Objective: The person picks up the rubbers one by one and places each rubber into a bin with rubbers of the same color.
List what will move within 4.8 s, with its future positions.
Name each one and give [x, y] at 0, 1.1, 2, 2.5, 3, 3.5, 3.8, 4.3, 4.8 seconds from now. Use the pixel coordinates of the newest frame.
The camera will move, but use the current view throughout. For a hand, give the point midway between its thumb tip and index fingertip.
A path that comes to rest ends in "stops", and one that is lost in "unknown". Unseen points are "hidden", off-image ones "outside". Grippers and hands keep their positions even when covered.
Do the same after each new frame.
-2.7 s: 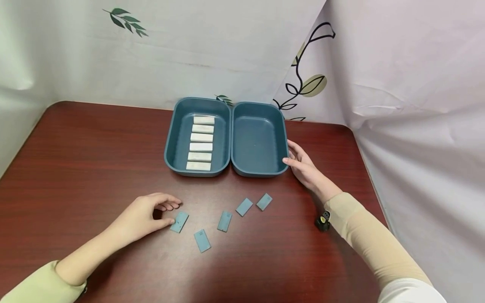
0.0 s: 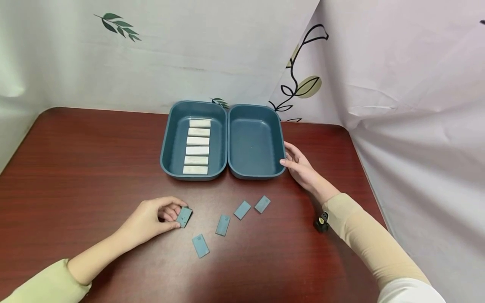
blue rectangular rubber: [184, 217] [208, 196] [227, 142] [243, 128] [248, 120] [249, 124] [250, 125] stops
left hand: [178, 219] [200, 195] [222, 141] [238, 125] [244, 116] [245, 119] [246, 121] stops

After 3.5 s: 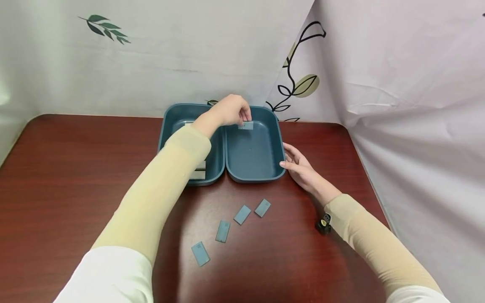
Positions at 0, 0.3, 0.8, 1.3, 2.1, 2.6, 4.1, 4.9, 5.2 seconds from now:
left hand: [242, 121] [243, 122] [244, 125] [244, 125] [244, 126] [244, 125] [246, 124] [240, 117] [230, 121]

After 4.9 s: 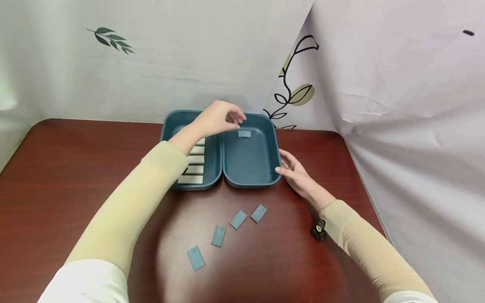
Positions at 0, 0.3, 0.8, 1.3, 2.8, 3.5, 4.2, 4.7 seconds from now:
left hand: [238, 123] [228, 127] [219, 141] [210, 173] [198, 249] [195, 257] [188, 260] [184, 257]

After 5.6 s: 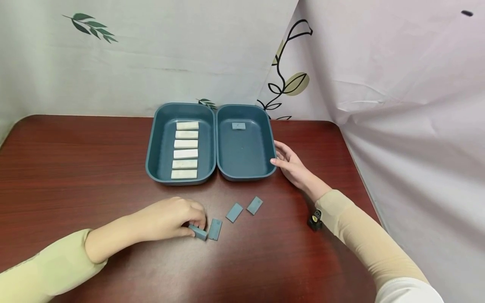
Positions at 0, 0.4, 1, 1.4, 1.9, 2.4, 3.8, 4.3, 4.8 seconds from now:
blue rectangular rubber: [198, 231] [201, 220] [208, 188] [211, 168] [221, 153] [227, 141] [237, 128] [239, 133] [239, 134]
left hand: [192, 237] [195, 225] [202, 192] [206, 171] [217, 155] [222, 142] [233, 126] [235, 131] [236, 132]

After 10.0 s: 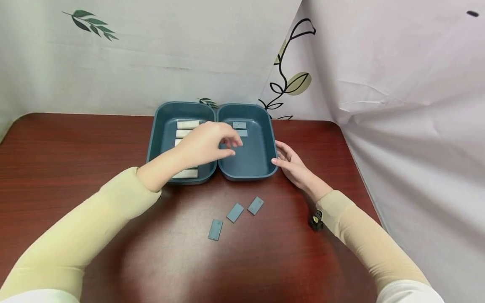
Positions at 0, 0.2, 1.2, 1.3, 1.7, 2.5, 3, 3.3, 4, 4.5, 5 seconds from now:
left hand: [234, 150] [233, 160] [223, 211] [221, 214] [215, 223] [213, 231] [212, 230] [213, 231] [212, 232] [209, 232] [204, 233]

